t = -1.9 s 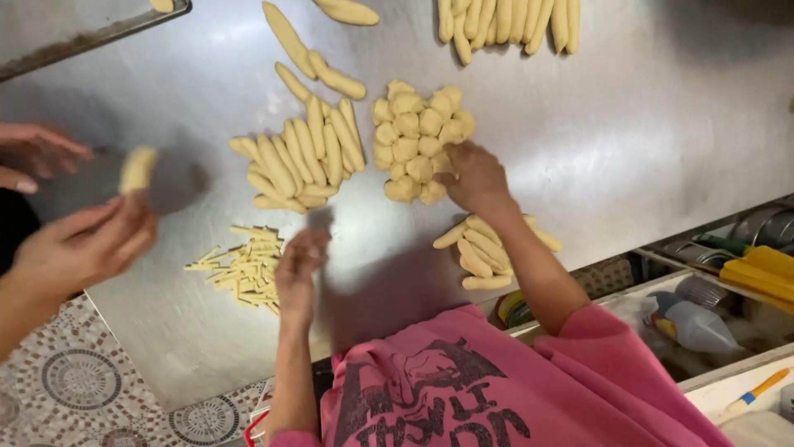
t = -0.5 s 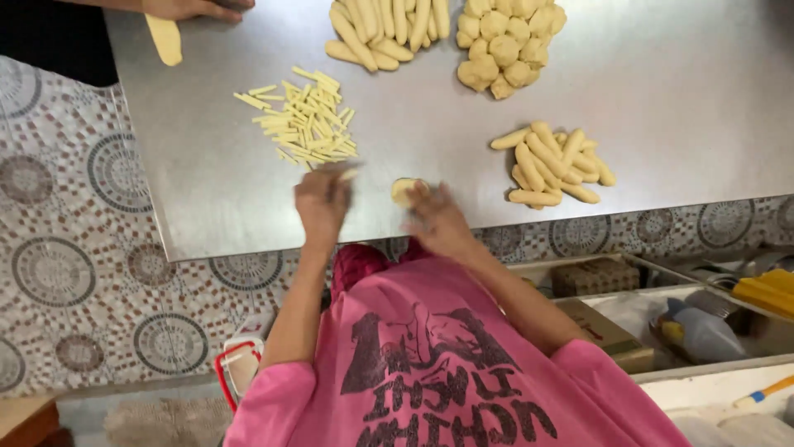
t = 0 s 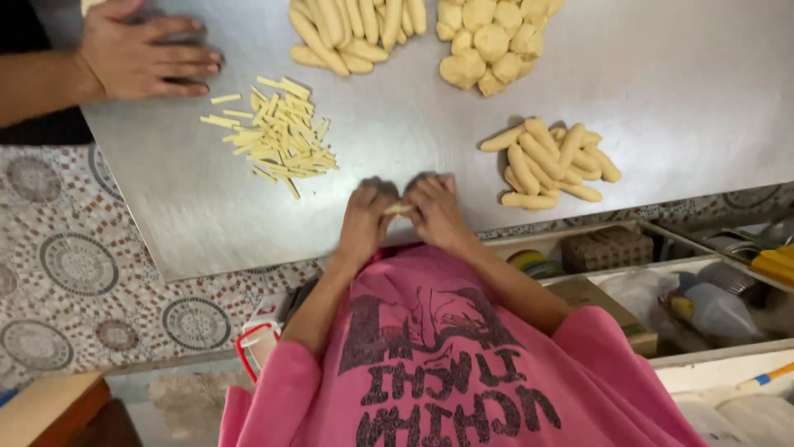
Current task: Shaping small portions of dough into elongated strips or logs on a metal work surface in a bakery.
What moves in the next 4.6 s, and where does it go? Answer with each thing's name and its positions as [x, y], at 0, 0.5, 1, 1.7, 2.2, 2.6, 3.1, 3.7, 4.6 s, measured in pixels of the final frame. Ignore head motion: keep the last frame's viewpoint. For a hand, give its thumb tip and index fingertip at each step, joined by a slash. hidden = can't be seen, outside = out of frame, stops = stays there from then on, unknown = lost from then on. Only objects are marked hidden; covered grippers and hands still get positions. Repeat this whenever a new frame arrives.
dough piece: [398, 209] [396, 220] [397, 236] [396, 199] [433, 214] [392, 140] hidden hidden hidden
dough piece: hidden hidden hidden hidden hidden hidden outside [400, 197] [395, 209]
left hand: [403, 208]/[398, 202] [390, 225]/[389, 210] [383, 249]/[383, 225] [413, 225]/[388, 181] [424, 229]/[427, 201] [387, 120]/[407, 126] [353, 92]/[333, 51] [380, 227]/[389, 188] [326, 195]/[319, 181]
right hand: [404, 214]/[405, 206] [389, 230]/[394, 203] [397, 256]/[407, 225] [403, 227]/[401, 181] [463, 175]/[481, 140] outside outside [407, 215]/[409, 182] [403, 226]/[411, 196]

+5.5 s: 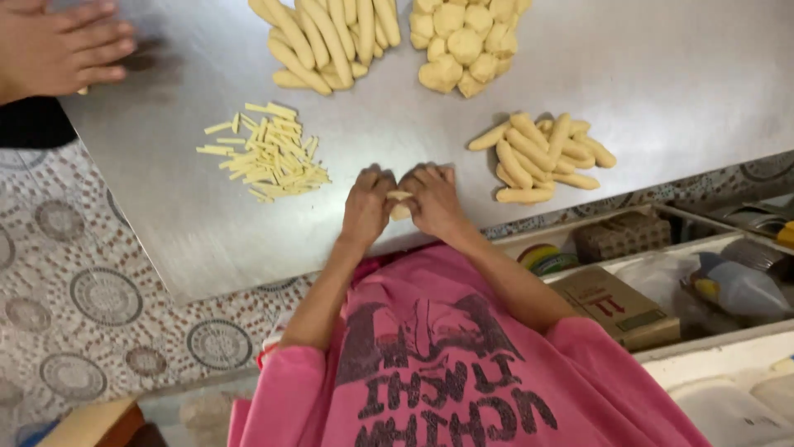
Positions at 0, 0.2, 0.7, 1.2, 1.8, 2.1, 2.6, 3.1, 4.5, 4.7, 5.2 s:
dough piece: [399, 202] [400, 199] [393, 225] [377, 223] [406, 206] [395, 182] [431, 223] [382, 122] hidden hidden hidden
dough piece: hidden hidden hidden hidden hidden hidden hidden outside [384, 203] [377, 198] [377, 198]
cheese strip: hidden hidden hidden hidden hidden hidden hidden hidden [272, 174] [294, 180] [346, 167]
left hand: [399, 200]/[393, 186] [396, 202]/[390, 204] [392, 230]/[390, 214] [359, 257]/[356, 239] [418, 243]/[389, 201] [409, 194]/[379, 148] [433, 233]/[424, 221] [391, 108]/[397, 105] [265, 171]/[265, 165] [290, 178]/[287, 171] [345, 174]/[342, 169]
right hand: [402, 204]/[401, 189] [405, 206]/[411, 205] [391, 235]/[396, 218] [370, 247]/[372, 208] [392, 241]/[386, 203] [403, 199]/[396, 140] [485, 78]/[488, 39] outside [371, 255]/[376, 213] [358, 204]/[354, 183] [349, 170]/[346, 164]

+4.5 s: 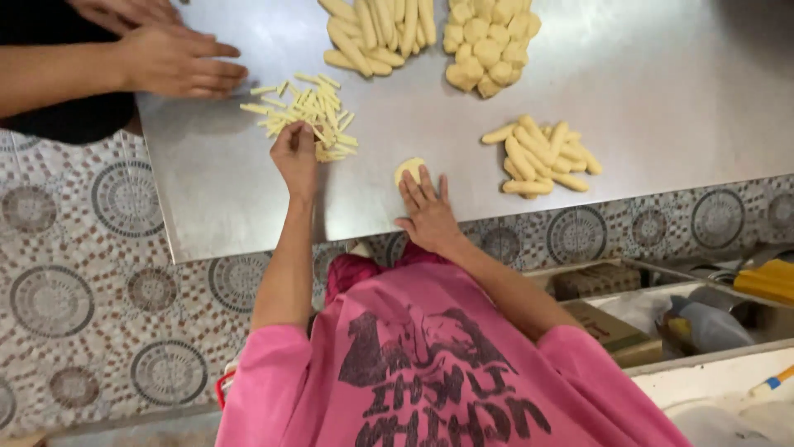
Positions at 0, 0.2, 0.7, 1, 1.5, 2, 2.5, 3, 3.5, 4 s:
dough piece: [409, 173] [404, 165] [404, 165] [404, 165] [409, 167] [411, 173] [417, 194] [389, 137] [420, 157] [442, 195]
cheese strip: [313, 130] [334, 135] [381, 134] [392, 129] hidden hidden hidden hidden hidden hidden
left hand: [307, 125]/[308, 121] [331, 132]/[329, 126] [380, 138]/[377, 135] [388, 135]/[385, 135] [402, 171]/[398, 160] [403, 180]/[405, 165] [414, 202]/[411, 186] [365, 232]/[365, 219] [436, 147]/[401, 111] [441, 200]/[437, 192]
right hand: [391, 222]/[400, 183] [387, 167]/[387, 147] [382, 138]/[380, 132] [394, 136]/[395, 127] [409, 168]/[406, 149] [413, 176]/[415, 166] [426, 198]/[424, 187] [373, 111]/[397, 67] [422, 158]/[425, 107] [475, 82]/[490, 47]

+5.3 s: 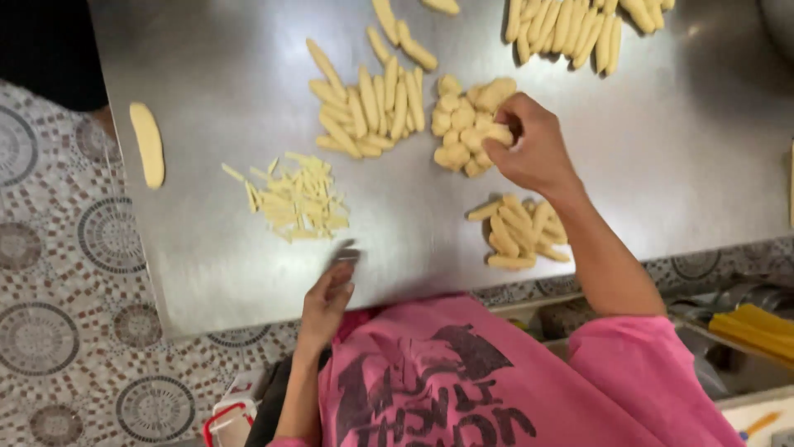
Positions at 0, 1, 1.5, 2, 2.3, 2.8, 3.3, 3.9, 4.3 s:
dough piece: [498, 135] [402, 262] [392, 261] [403, 260] [403, 257] [400, 265] [398, 263] [427, 218] [403, 265]
cheese strip: [233, 173] [233, 173] [312, 215] [389, 258] [403, 262] hidden hidden hidden hidden
left hand: [350, 285]/[346, 263] [354, 274]/[357, 245] [244, 179]/[246, 176] [397, 256]/[394, 251] [388, 258]/[389, 241] [393, 262]/[391, 245] [396, 269]/[394, 250] [324, 288]/[325, 270] [395, 302]/[382, 266]
right hand: [492, 144]/[501, 122] [406, 285]/[413, 249] [383, 293]/[394, 256] [430, 263]/[439, 237] [423, 258]/[419, 240] [401, 263]/[401, 247] [394, 272]/[398, 249] [357, 205]/[390, 163] [369, 313]/[379, 273]

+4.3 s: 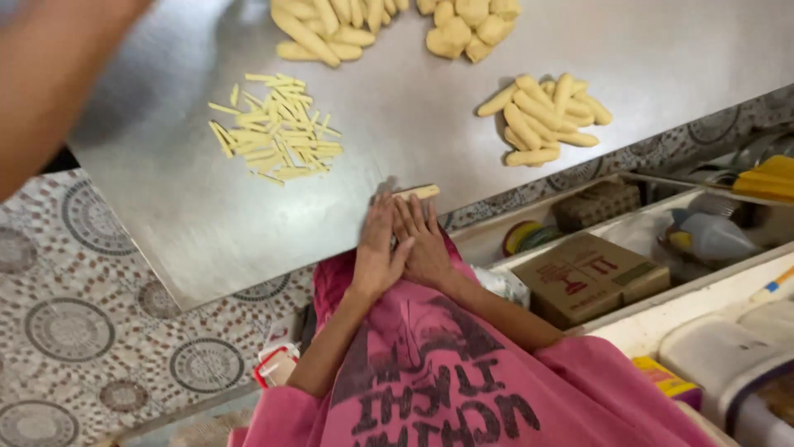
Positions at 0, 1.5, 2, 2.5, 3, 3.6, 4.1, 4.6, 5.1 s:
dough piece: hidden outside [514, 78] hidden hidden [407, 161] [407, 161] [415, 171] [416, 170]
cheese strip: hidden hidden hidden hidden hidden [250, 95] [417, 136] hidden hidden
left hand: [415, 235]/[393, 200] [377, 114]/[321, 79] [375, 231]/[369, 212] [405, 192]/[409, 156] [234, 145]/[192, 138] [224, 121]/[207, 81] [306, 106]/[294, 79] [405, 162]/[399, 147] [409, 174]/[408, 158]
right hand: [387, 251]/[390, 207] outside [511, 84]/[533, 50] [418, 187]/[410, 154] [362, 160]/[355, 138] [258, 101]/[257, 92] [418, 141]/[421, 132] [412, 168]/[416, 163] [411, 175]/[416, 158]

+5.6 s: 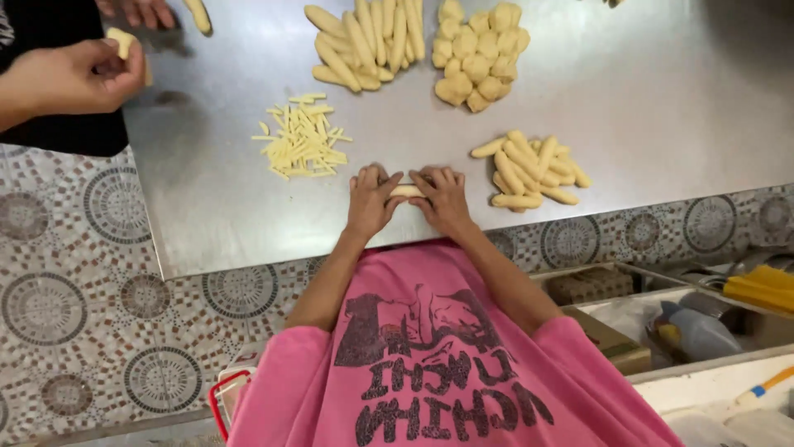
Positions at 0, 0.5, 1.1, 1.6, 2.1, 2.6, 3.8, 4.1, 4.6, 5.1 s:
dough piece: [407, 191] [406, 222] [412, 191] [422, 182] [427, 189] [449, 182] hidden hidden hidden hidden
left hand: [407, 198]/[402, 177] [400, 244]/[399, 222] [376, 233]/[377, 216] [441, 203]/[412, 171] [442, 220]/[407, 182] [451, 201]/[448, 170] [441, 184]/[431, 151] [444, 197]/[440, 160] [444, 217]/[438, 175] [392, 202]/[389, 177]
right hand: [408, 200]/[410, 176] [404, 248]/[411, 213] [376, 242]/[395, 194] [425, 219]/[421, 176] [430, 224]/[440, 175] [490, 113]/[495, 76] unknown

